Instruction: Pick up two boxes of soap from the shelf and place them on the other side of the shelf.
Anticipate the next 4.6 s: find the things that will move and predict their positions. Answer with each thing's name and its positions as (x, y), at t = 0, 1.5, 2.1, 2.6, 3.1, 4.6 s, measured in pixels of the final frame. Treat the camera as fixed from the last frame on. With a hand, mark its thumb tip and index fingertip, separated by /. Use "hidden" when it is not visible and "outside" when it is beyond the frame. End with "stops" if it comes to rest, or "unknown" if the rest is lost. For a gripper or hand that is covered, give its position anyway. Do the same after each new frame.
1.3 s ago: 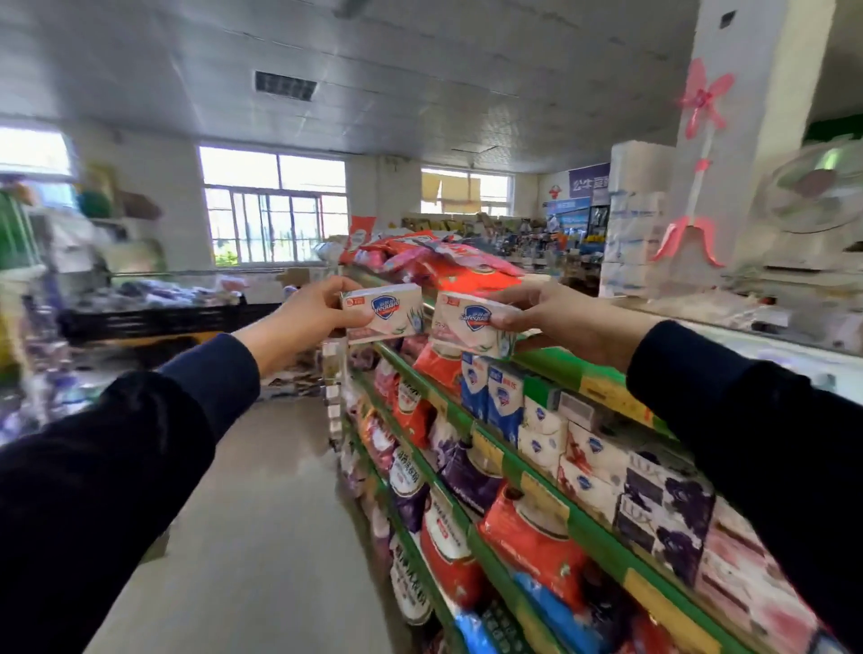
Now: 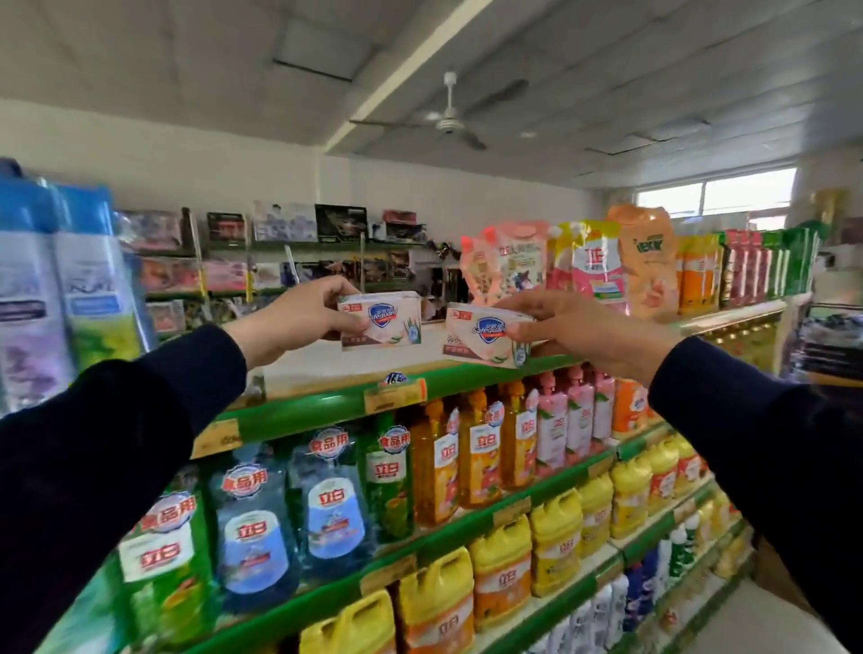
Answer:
white and pink Safeguard soap box: (382, 320) (308, 364) (300, 366) (300, 366) hidden hidden
white and pink Safeguard soap box: (485, 336) (301, 343) hidden hidden hidden hidden
left hand: (369, 324)/(361, 312) (301, 370)/(287, 330) (337, 345)/(324, 296) (509, 378)/(502, 321) outside unknown
right hand: (506, 332)/(493, 311) (313, 331)/(298, 336) (337, 315)/(338, 305) (537, 367)/(544, 342) outside unknown

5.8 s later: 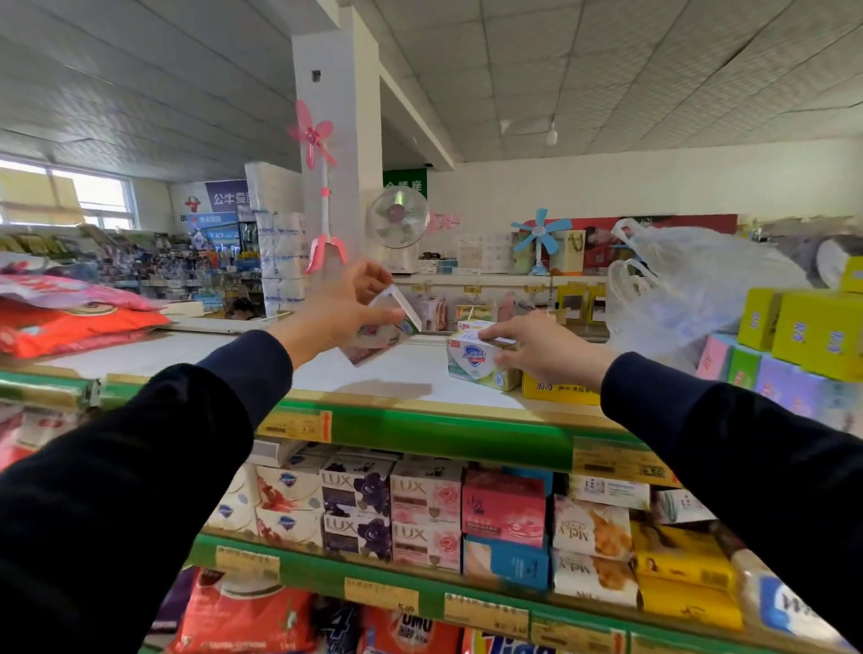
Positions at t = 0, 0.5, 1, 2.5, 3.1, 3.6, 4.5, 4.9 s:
white and pink Safeguard soap box: (382, 325) (416, 369) (382, 338) hidden hidden hidden hidden hidden
white and green Safeguard soap box: (483, 360) (481, 363) (445, 323) hidden hidden hidden hidden hidden
left hand: (401, 320)/(391, 286) (414, 371)/(420, 337) (367, 342)/(363, 323) unknown
right hand: (490, 354)/(478, 333) (481, 359)/(476, 333) (455, 314)/(449, 292) unknown

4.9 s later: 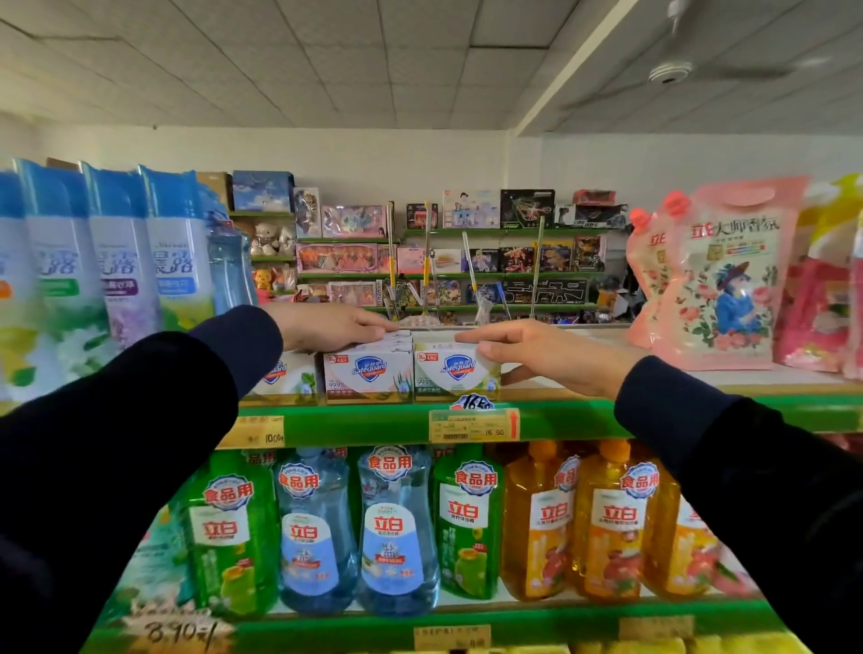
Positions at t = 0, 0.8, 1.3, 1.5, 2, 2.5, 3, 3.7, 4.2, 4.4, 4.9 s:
left hand: (388, 329)/(401, 325) (617, 333)/(622, 267) outside outside unknown
right hand: (480, 345)/(456, 336) (661, 345)/(670, 285) outside unknown

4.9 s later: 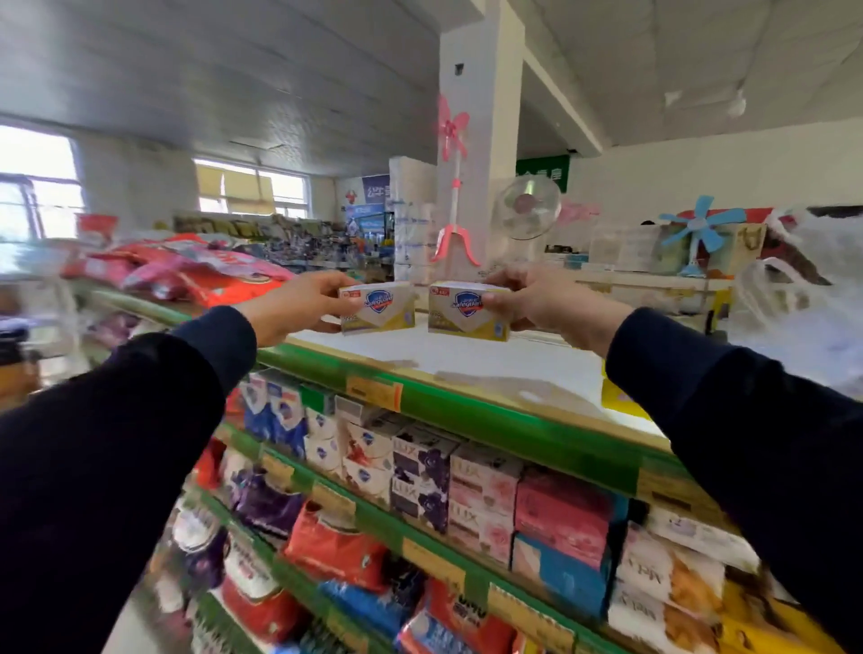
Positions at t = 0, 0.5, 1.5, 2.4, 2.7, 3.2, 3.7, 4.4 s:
white and yellow Safeguard soap box: (378, 307) outside hidden hidden hidden hidden hidden hidden
white and yellow Safeguard soap box: (469, 310) (145, 364) hidden hidden hidden hidden hidden hidden
left hand: (362, 305)/(366, 295) outside unknown
right hand: (481, 298)/(479, 292) (166, 341)/(156, 334) unknown

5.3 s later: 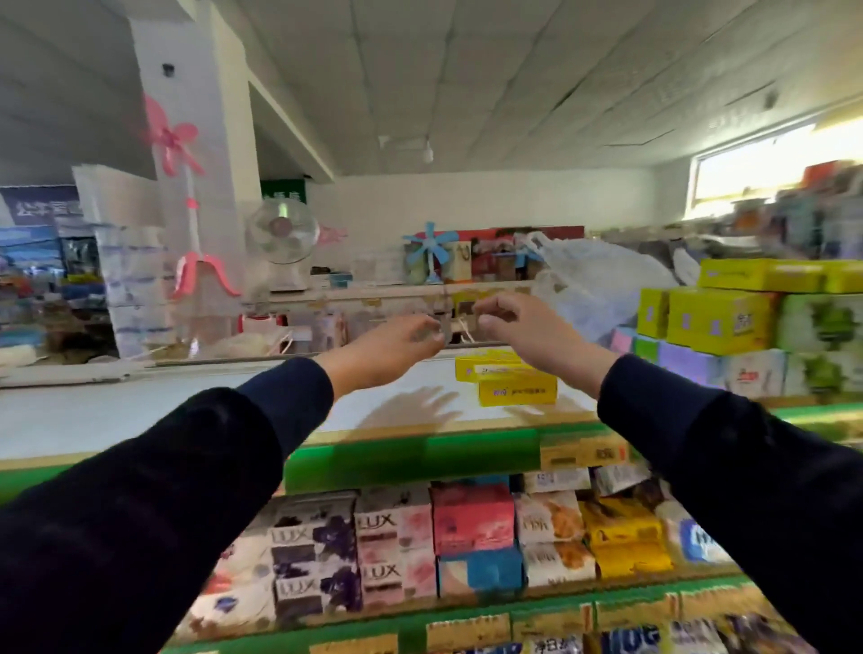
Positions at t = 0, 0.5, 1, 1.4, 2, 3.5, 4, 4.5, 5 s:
yellow Langqi soap box: (480, 365) (486, 365) (469, 358) (438, 343) (151, 401) hidden hidden hidden hidden
yellow Langqi soap box: (516, 386) (512, 385) (505, 375) (481, 364) (337, 385) hidden hidden hidden hidden
left hand: (446, 335)/(441, 324) (483, 343)/(471, 338) (468, 369)/(468, 333) (429, 346)/(431, 336) (105, 412)/(115, 389) unknown
right hand: (478, 317)/(471, 315) (511, 367)/(534, 356) (512, 382)/(524, 334) (499, 360)/(500, 347) (346, 370)/(338, 353) unknown

